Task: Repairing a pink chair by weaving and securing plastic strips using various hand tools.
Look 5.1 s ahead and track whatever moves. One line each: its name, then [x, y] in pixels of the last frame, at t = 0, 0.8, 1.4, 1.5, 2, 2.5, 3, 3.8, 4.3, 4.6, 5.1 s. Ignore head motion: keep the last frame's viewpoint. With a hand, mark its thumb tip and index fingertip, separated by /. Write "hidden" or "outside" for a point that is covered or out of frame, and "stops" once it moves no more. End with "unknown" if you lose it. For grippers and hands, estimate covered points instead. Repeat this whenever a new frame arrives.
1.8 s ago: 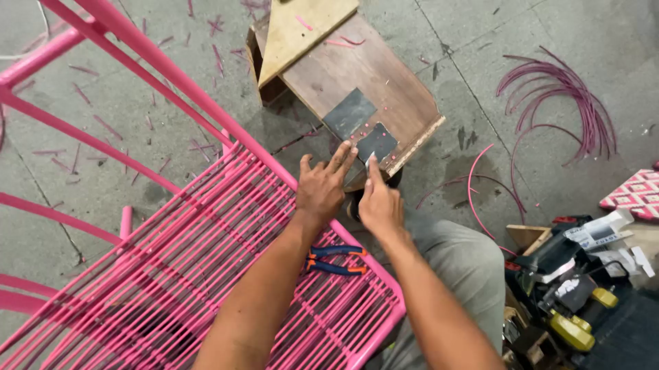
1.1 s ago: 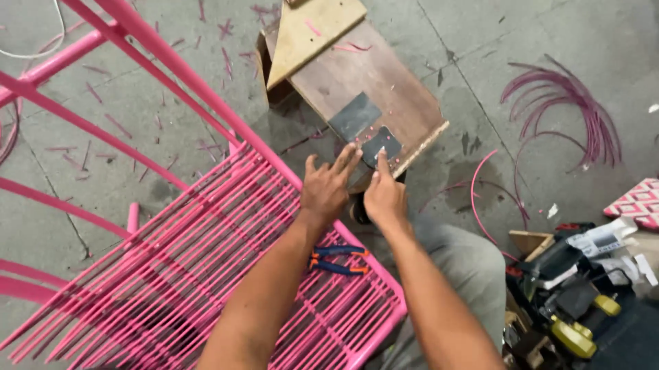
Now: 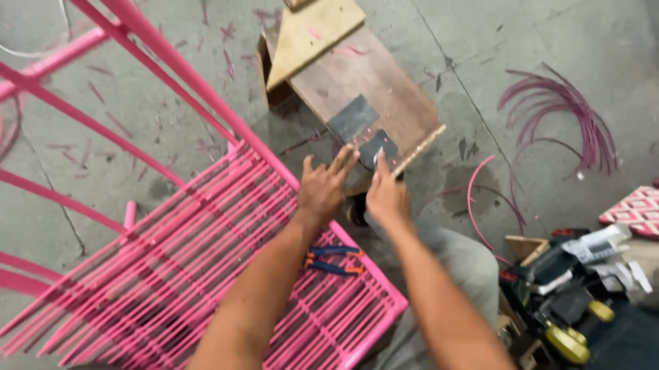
small knife with wooden handle: [381, 164] [372, 166] [368, 170] [370, 173] [366, 167] [367, 175] [366, 174] [363, 169] stops
right hand: [374, 175]/[380, 153] [366, 180]/[372, 160] [361, 181]/[369, 162] [361, 191]/[369, 170] [359, 180]/[367, 160] [359, 193]/[368, 165] [359, 191]/[367, 163] [355, 185]/[366, 159] [354, 181]/[363, 157] stops

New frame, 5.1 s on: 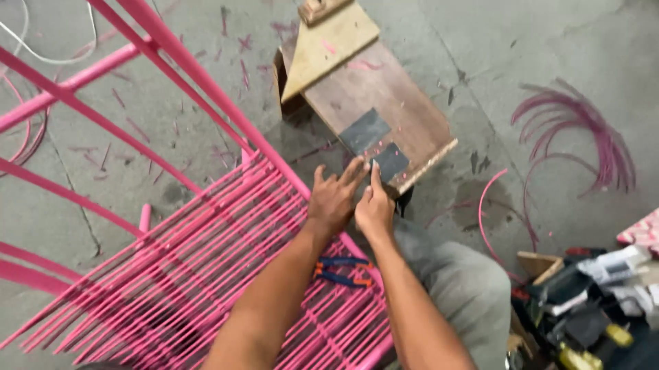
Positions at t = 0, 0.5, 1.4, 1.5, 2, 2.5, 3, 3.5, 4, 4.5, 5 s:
small knife with wooden handle: [375, 174] [374, 173] [377, 180] [379, 179] [382, 182] [380, 185] [399, 177] [384, 184] [380, 177] [385, 197] [411, 185]
left hand: [358, 194]/[367, 166] [352, 192]/[366, 163] [347, 194]/[363, 162] [346, 192]/[364, 162] [348, 193]/[367, 162] [347, 196]/[365, 163] [347, 198]/[366, 163] [347, 191]/[365, 162] [349, 197]/[367, 167] [345, 196]/[355, 158] [240, 312]/[240, 286]
right hand: [369, 186]/[377, 163] [368, 189]/[377, 163] [375, 193]/[378, 169] [377, 192]/[381, 170] [380, 195]/[384, 171] [376, 198]/[382, 176] [392, 184]/[412, 161] [379, 198]/[382, 175] [375, 191]/[380, 170] [382, 210]/[387, 187] [404, 193]/[401, 188]

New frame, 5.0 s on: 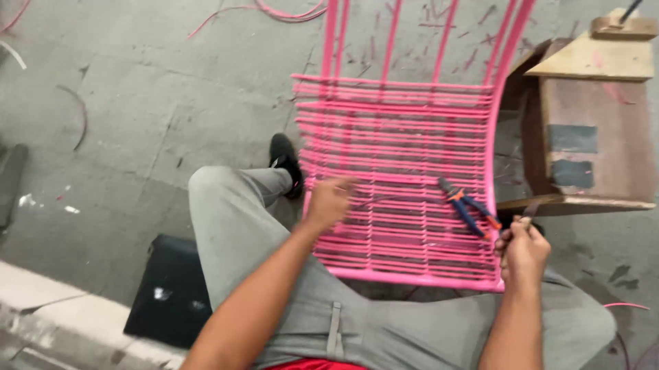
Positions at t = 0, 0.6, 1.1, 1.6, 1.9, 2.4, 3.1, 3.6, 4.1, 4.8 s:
pink woven chair: [404, 144] [383, 139] [398, 143] [389, 134] [383, 139] [378, 135] [377, 140] [374, 142] [371, 142] [363, 138]
small knife with wooden handle: [525, 223] [528, 228] [540, 239] [383, 220] [358, 216] [369, 227] [340, 234] [333, 226] stops
left hand: [343, 194]/[357, 180] [298, 186]/[318, 194] [322, 184]/[323, 200] [326, 192]/[324, 205] [325, 202]/[322, 211] stops
right hand: [513, 224]/[514, 219] [519, 227]/[515, 233] [560, 214]/[546, 215] [383, 223]/[386, 215] [367, 219]/[355, 210] [359, 212]/[353, 211] [329, 226]/[331, 212] [325, 216]/[325, 202] stops

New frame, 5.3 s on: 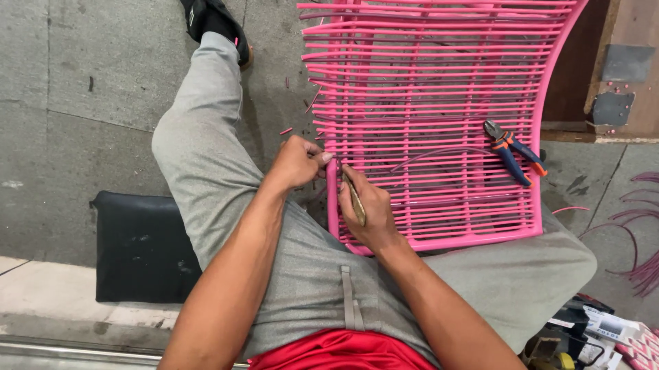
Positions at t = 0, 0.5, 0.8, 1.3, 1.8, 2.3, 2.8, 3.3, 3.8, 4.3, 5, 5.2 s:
pink woven chair: [435, 95] [434, 97] [434, 96] [436, 94] [435, 89] [434, 87] [432, 86] [431, 85] [430, 91] [428, 94] [426, 86] [425, 81]
small knife with wooden handle: [353, 196] [353, 193] [351, 192] [352, 187] [349, 183] [349, 179] [348, 178] [345, 188] [362, 191] [354, 189] [345, 181] [343, 176]
left hand: [331, 155]/[328, 160] [330, 155]/[327, 159] [331, 156]/[325, 157] [331, 155]/[325, 154] [332, 154]/[326, 153] [331, 154]/[327, 156] [331, 153]/[326, 154] [331, 153]/[327, 155] [330, 151]/[325, 152] [329, 152]/[324, 153] [328, 150]/[323, 149] [328, 148]/[324, 147]
right hand: [344, 185]/[344, 166] [343, 181]/[344, 163] [343, 179]/[343, 162] [343, 176]/[344, 159] [341, 172]/[342, 155] [338, 169]/[340, 154] [339, 168]/[340, 154] [337, 176]/[339, 157] [351, 176]/[352, 156] [345, 177]/[345, 157] [338, 170]/[339, 149] [337, 166]/[337, 147]

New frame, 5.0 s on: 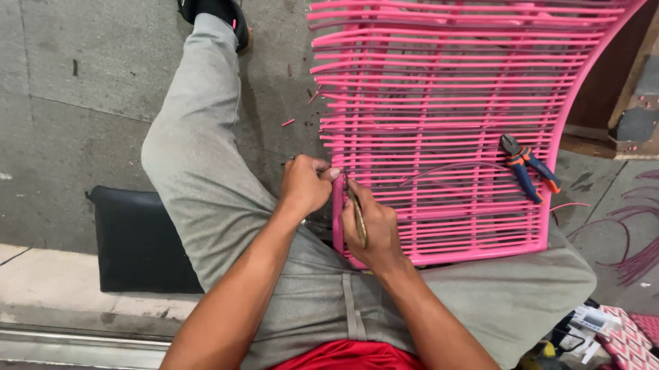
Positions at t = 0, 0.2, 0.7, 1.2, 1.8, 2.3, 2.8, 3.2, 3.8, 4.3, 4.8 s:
pink woven chair: [447, 108] [446, 103] [448, 104] [449, 107] [448, 100] [454, 115] [456, 115] [459, 120] [460, 116] [463, 119] [457, 121]
small knife with wooden handle: [356, 215] [355, 209] [352, 211] [353, 212] [351, 202] [372, 227] [375, 222] [383, 222] [388, 224] [372, 225] [367, 226]
left hand: [335, 170]/[330, 167] [336, 167]/[330, 165] [335, 168]/[331, 167] [336, 168]/[331, 170] [335, 169]/[331, 168] [337, 174]/[333, 172] [341, 173]/[333, 169] [352, 172]/[334, 162] [352, 169]/[334, 163] [338, 167]/[330, 164] [335, 169]/[327, 169]
right hand: [349, 202]/[351, 179] [348, 198]/[349, 177] [346, 198]/[347, 178] [345, 198]/[348, 182] [348, 198]/[350, 180] [360, 211]/[362, 190] [365, 208]/[369, 188] [375, 207]/[378, 188] [379, 211]/[382, 192] [363, 213]/[365, 194] [357, 213]/[359, 193]

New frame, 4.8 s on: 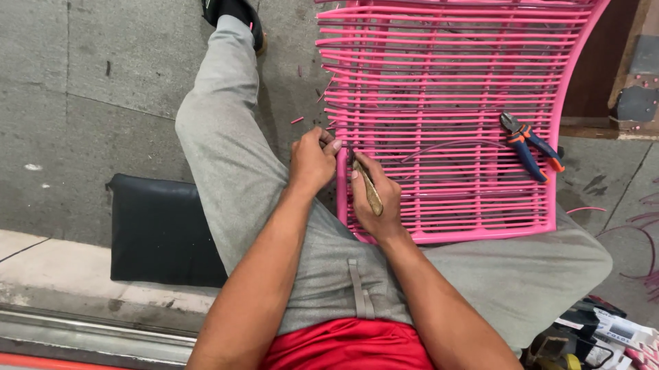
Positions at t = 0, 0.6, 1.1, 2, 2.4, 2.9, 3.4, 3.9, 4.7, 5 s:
pink woven chair: [449, 88] [445, 87] [444, 84] [438, 70] [445, 66] [460, 79] [457, 83] [466, 82] [458, 83] [459, 77]
small knife with wooden handle: [367, 185] [364, 184] [365, 182] [355, 158] [357, 158] [383, 171] [406, 184] [427, 195] [414, 191] [414, 191]
blue and orange cutting pliers: [529, 145] [529, 145] [529, 145] [529, 145] [529, 145] [529, 145] [529, 145] [529, 145] [517, 136] [485, 145]
left hand: [338, 141]/[331, 142] [337, 140]/[331, 141] [336, 137]/[329, 138] [336, 133]/[328, 133] [329, 137]/[327, 137] [328, 128]/[335, 130] [350, 136]/[344, 133] [356, 140]/[346, 136] [349, 135]/[345, 131] [352, 135]/[347, 129]
right hand: [357, 172]/[359, 154] [354, 170]/[356, 151] [353, 168]/[354, 149] [341, 142]/[341, 130] [341, 146]/[344, 131] [518, 177]/[505, 156] [453, 192]/[450, 178] [392, 217]/[411, 187] [510, 153]/[539, 127] [500, 142]/[480, 154]

